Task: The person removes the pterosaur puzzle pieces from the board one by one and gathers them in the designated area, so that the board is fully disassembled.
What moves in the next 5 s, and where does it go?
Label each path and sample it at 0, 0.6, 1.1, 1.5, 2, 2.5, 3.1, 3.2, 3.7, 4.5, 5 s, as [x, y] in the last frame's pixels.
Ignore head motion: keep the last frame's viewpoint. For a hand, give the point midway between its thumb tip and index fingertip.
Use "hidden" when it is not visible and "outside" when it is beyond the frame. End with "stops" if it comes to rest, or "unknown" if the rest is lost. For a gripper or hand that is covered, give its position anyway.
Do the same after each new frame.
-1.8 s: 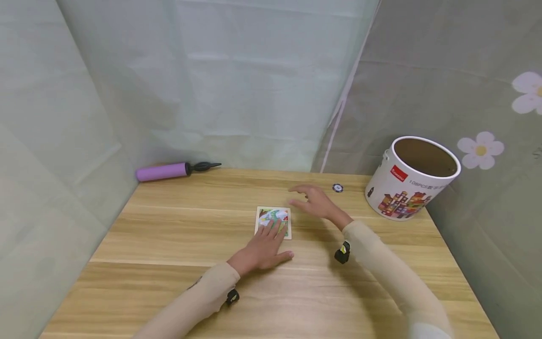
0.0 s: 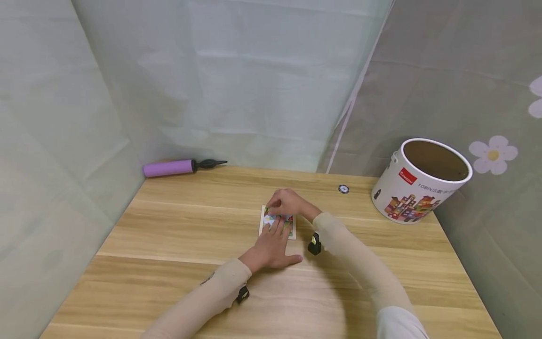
white puzzle piece with dark red and green corner: [268, 212] [268, 212] [268, 212] [268, 212] [268, 212] [268, 212] [268, 212] [268, 212] [269, 211] [270, 212] [285, 203]
right hand: [258, 212] [258, 211] [257, 210] [257, 211] [257, 210] [256, 210] [257, 209] [257, 209] [256, 208] [258, 208] [277, 196]

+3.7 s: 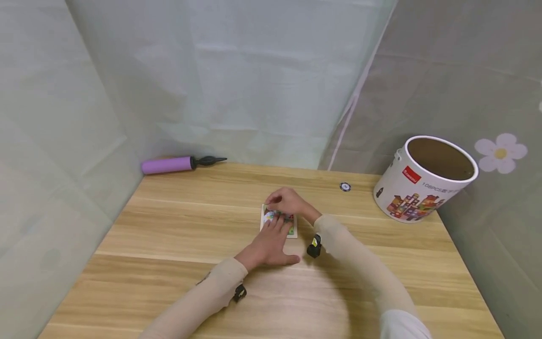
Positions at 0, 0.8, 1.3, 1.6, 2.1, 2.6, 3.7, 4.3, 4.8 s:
white puzzle piece with dark red and green corner: [269, 210] [270, 210] [285, 201] [308, 202] [319, 211] stops
right hand: [257, 207] [258, 207] [278, 194] [299, 195] [309, 205] [309, 208] [271, 199] [266, 208] [266, 210]

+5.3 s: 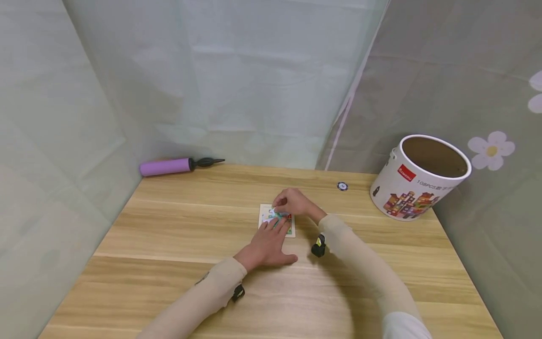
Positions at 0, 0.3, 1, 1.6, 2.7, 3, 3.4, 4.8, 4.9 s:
white and teal puzzle piece: [276, 211] [276, 211] [300, 204] [330, 210] [334, 213] stops
right hand: [264, 210] [264, 209] [288, 198] [320, 204] [314, 202] [298, 203] [281, 205] [274, 214] [274, 214]

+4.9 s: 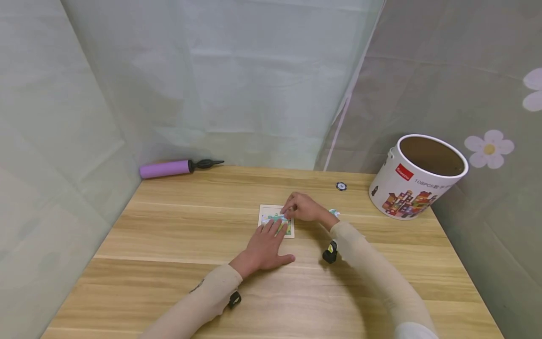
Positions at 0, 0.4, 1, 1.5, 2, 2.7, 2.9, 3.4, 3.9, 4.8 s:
pinkish white corner puzzle piece: [285, 214] [285, 214] [315, 204] [342, 207] [348, 213] stops
right hand: [274, 215] [274, 212] [306, 199] [333, 200] [339, 208] [330, 201] [318, 201] [286, 201] [264, 207] [254, 218]

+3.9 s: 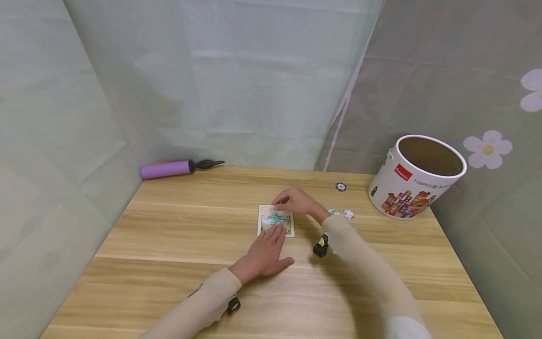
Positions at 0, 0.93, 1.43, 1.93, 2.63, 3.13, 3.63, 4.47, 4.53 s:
pale blue edge puzzle piece: [266, 221] [266, 221] [266, 221] [265, 220] [267, 220] [277, 214] [307, 216] [319, 224] [319, 225]
right hand: [264, 207] [254, 218] [255, 217] [254, 217] [254, 216] [265, 208] [296, 211] [307, 220] [307, 219]

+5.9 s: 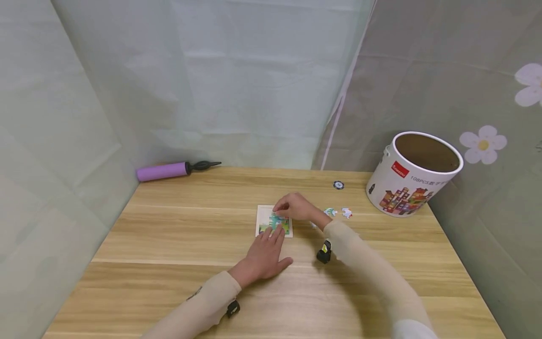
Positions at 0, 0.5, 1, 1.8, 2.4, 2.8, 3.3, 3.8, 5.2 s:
teal green puzzle piece: [274, 220] [275, 221] [275, 221] [274, 221] [284, 212] [311, 213] [330, 222] [333, 226] [332, 228]
right hand: [265, 213] [265, 215] [264, 216] [264, 216] [276, 205] [302, 206] [321, 214] [324, 219] [284, 210]

